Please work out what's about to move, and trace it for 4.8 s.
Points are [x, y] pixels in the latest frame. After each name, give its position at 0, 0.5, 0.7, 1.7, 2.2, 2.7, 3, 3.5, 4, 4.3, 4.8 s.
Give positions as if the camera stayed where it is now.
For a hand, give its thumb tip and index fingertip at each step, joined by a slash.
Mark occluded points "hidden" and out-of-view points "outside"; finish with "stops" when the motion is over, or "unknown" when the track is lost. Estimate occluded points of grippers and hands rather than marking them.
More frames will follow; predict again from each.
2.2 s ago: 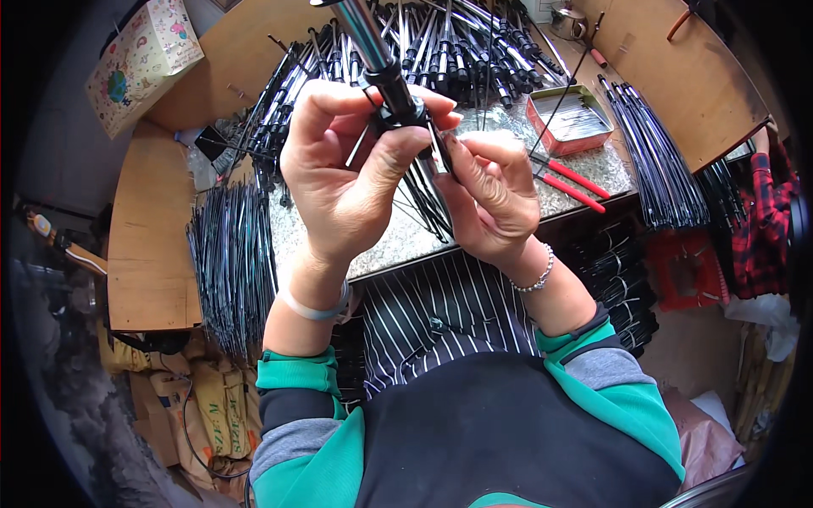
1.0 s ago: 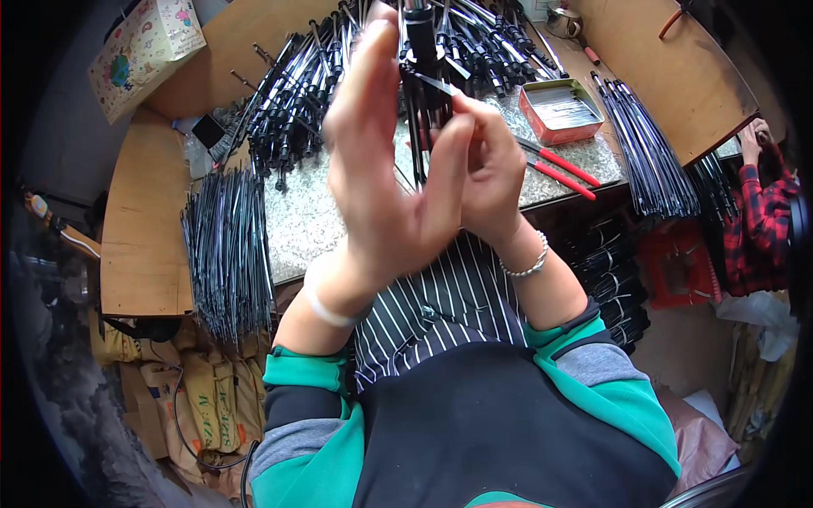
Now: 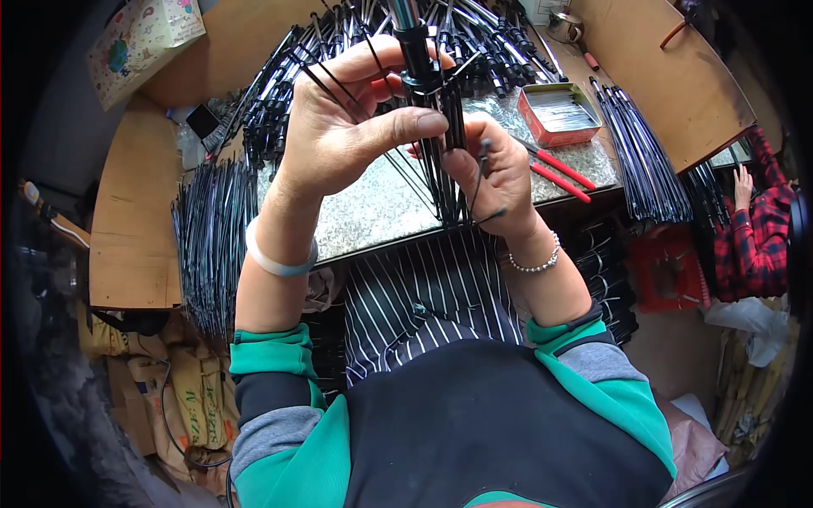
umbrella frame with shaft and black ribs: [429, 108] [436, 111] [436, 109] [429, 96] [424, 99] [399, 148] [381, 225] [392, 239] [403, 237] [413, 225] [373, 228]
left hand: [440, 124]/[438, 56] [451, 124]/[450, 59] [455, 121]/[452, 46] [435, 105]/[422, 23] [455, 97]/[427, 27] [445, 154]/[399, 83] [435, 208]/[449, 197] [440, 222]/[453, 200] [442, 229]/[446, 202] [438, 220]/[438, 188] [409, 209]/[428, 206]
right hand: [440, 158]/[436, 132] [430, 170]/[442, 139] [431, 172]/[444, 140] [432, 154]/[443, 132] [438, 151]/[454, 135] [445, 239]/[426, 216] [446, 277]/[449, 208] [432, 289]/[444, 214] [426, 237]/[435, 226] [432, 229]/[437, 232] [548, 162]/[557, 158]

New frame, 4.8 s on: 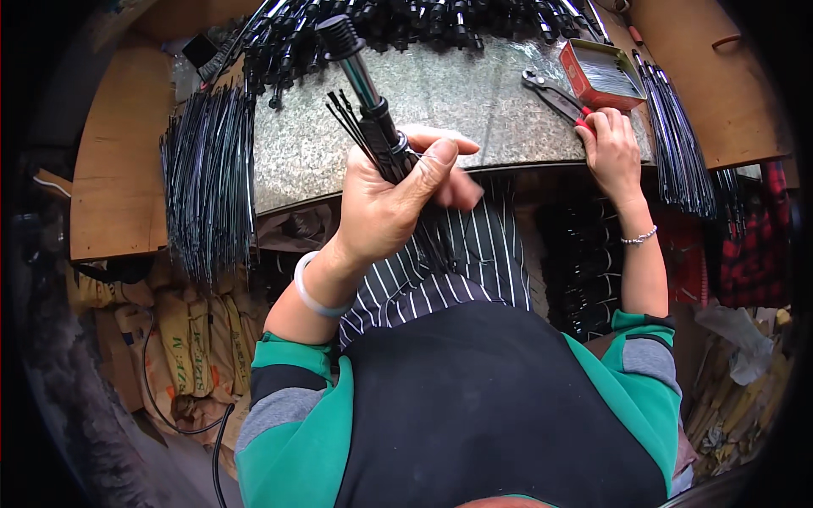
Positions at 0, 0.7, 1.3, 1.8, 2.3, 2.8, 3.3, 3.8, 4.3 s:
umbrella frame with shaft and black ribs: [395, 159] [402, 152] [407, 167] [403, 169] [405, 168] [422, 172] [437, 153] [654, 124] [674, 133]
red-handled pincers: [572, 109] [517, 191] [515, 232] [505, 224] [498, 204] [515, 189] [554, 118] [588, 130] [588, 130]
left hand: [444, 140]/[465, 141] [444, 131]/[454, 113] [460, 159]/[470, 129] [458, 166]/[471, 137] [452, 161]/[474, 139] [451, 166]/[472, 132] [483, 186]/[517, 140] [510, 321]/[562, 292] [500, 303]/[544, 276]
right hand: [584, 122]/[595, 119] [549, 247]/[553, 225] [551, 286]/[538, 251] [538, 287]/[523, 245] [528, 250]/[505, 185] [542, 216]/[552, 200] [553, 142]/[561, 120] [653, 127]/[634, 116] [679, 122]/[672, 114]

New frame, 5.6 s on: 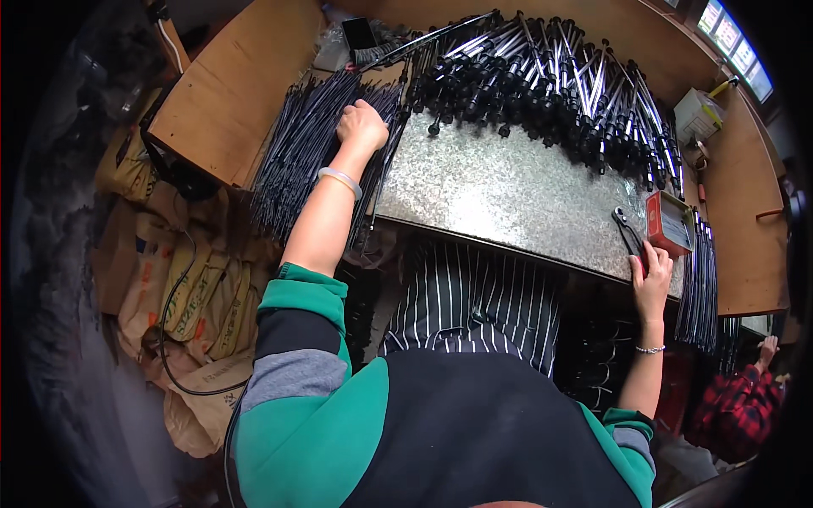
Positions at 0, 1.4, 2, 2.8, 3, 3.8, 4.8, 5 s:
red-handled pincers: [634, 244] [649, 256] [653, 262] stops
bundle of black umbrella ribs: hidden [336, 61] [327, 52] [595, 207] [556, 229] [572, 283] [611, 270] [641, 268]
left hand: [379, 124]/[356, 109] [350, 75]/[333, 70] outside [549, 251]/[549, 244] [520, 305]/[518, 325] [542, 376]/[524, 388] [630, 230]/[637, 121] [624, 240]/[627, 142]
right hand: [636, 259]/[647, 244] [647, 264]/[660, 252] [637, 247]/[658, 224] [649, 143]/[623, 164] [580, 168]/[599, 158] [561, 314]/[544, 304] [599, 368]/[586, 328] [630, 359]/[624, 315]

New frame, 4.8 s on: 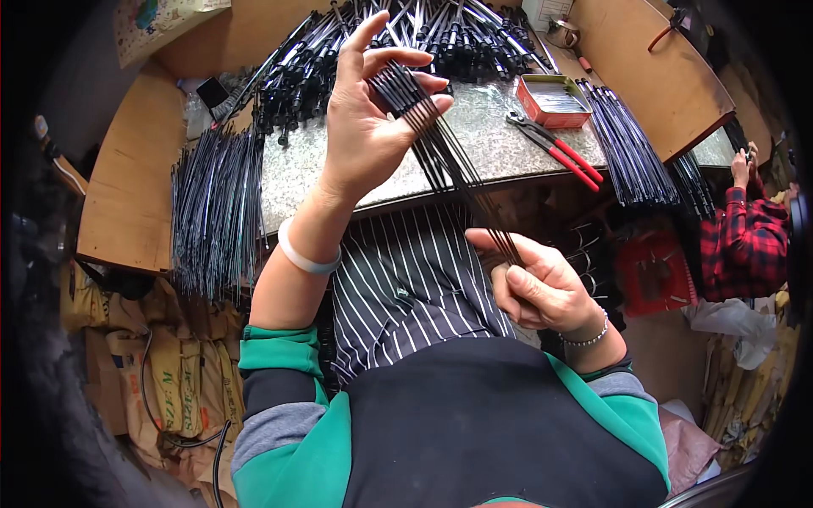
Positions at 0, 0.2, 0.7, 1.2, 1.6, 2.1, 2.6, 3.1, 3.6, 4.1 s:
bundle of black umbrella ribs: [447, 159] [487, 139] [437, 150] [435, 145] [443, 144] [491, 113] [449, 169] [437, 159] stops
left hand: [452, 112]/[383, 16] [459, 126]/[393, 39] [417, 92]/[391, 50] [418, 81]/[390, 54] [428, 85]/outside [328, 108]/[289, 95] [434, 102]/[446, 107] [438, 146]/[443, 125] [426, 159]/[424, 137] [433, 164]/[469, 155]
right hand: [510, 268]/[475, 235] [540, 240]/[509, 199] [499, 249]/[467, 206] [504, 216]/[470, 179] [500, 216]/[460, 181] [530, 131]/[475, 114] [470, 225]/[463, 223] [443, 149]/[443, 132] [428, 159]/[419, 149] [464, 145]/[454, 131]

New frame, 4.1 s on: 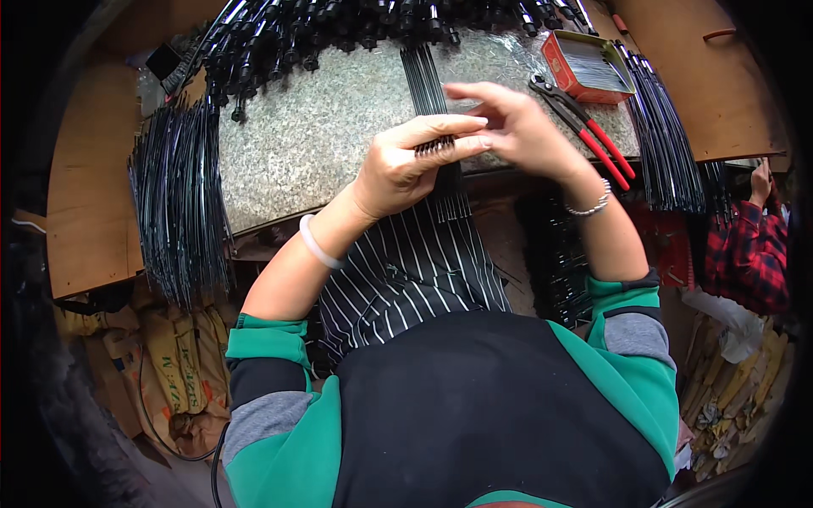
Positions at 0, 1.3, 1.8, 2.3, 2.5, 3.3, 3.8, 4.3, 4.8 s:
bundle of black umbrella ribs: [434, 142] [445, 143] [447, 149] [452, 148] [445, 152] [425, 255] [405, 262] [395, 250] [394, 251]
thin silver wire: hidden [481, 141] [466, 149] [457, 197] [473, 214] [406, 369] [363, 373] [326, 360] [326, 361]
left hand: [433, 146]/[484, 143] [457, 150]/[499, 150] [468, 161]/[493, 155] [453, 192]/[467, 137] [458, 214]/[468, 138] [450, 314]/[463, 260] [418, 331]/[438, 283] [393, 339]/[412, 269] unknown
right hand: [475, 117]/[462, 97] [505, 155]/[497, 140] [487, 168]/[475, 142] [475, 198]/[477, 181] [531, 116]/[535, 107] [501, 158]/[495, 138] [461, 183]/[456, 162] [505, 173]/[497, 161] [502, 177]/[489, 157]

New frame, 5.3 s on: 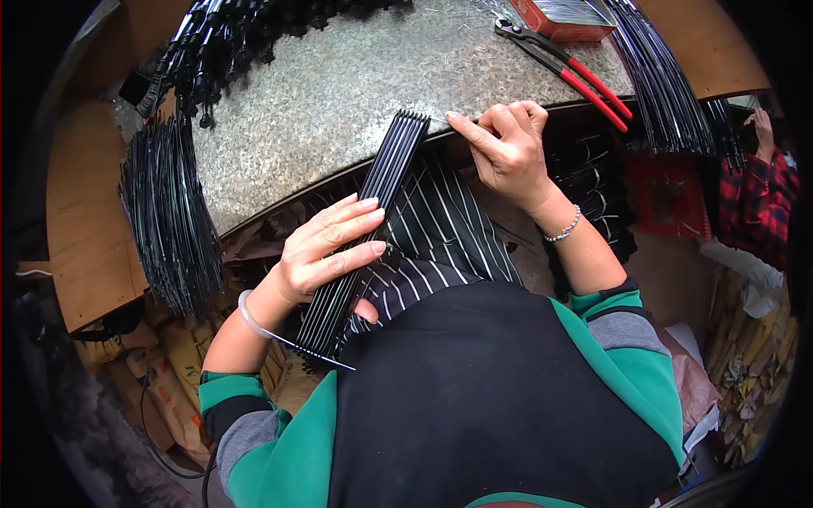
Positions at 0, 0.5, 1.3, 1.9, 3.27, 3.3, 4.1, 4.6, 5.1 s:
bundle of black umbrella ribs: [366, 229] [363, 229] [362, 230] [361, 230] [490, 110] [485, 106] [396, 105] [353, 136] [309, 146]
thin silver wire: [311, 353] [309, 354] [311, 352] [312, 350] [499, 59] [492, 56] [363, 36] [326, 50] [265, 67]
thin silver wire: [442, 121] [440, 122] [438, 120] [436, 120] [391, 192] [386, 194] hidden hidden hidden
umbrella shaft with black end fittings: hidden hidden hidden hidden hidden hidden [63, 200] [192, 212] [233, 211]
right hand: [475, 137]/[449, 117] [474, 135]/[451, 119] [475, 136]/[454, 120] [474, 134]/[450, 116] [423, 173]/[400, 147] [423, 172]/[399, 147] [378, 152]/[357, 146] [326, 199]/[319, 187] [295, 203]/[299, 195]

